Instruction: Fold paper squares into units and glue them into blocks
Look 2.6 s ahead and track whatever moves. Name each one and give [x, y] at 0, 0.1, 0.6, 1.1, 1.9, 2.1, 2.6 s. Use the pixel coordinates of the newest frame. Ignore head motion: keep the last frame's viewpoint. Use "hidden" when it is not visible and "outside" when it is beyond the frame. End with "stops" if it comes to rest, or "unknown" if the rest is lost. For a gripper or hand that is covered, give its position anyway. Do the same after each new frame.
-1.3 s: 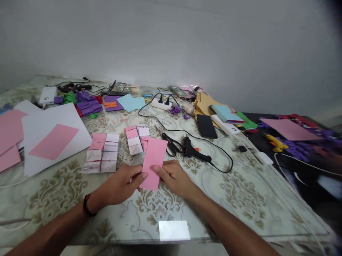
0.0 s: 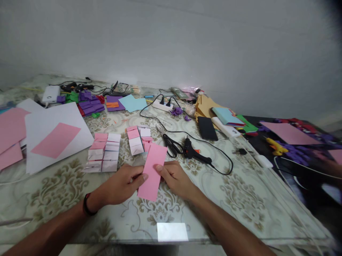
pink paper rectangle: [152, 172] [152, 172] [153, 172] [153, 177] [152, 179] stops

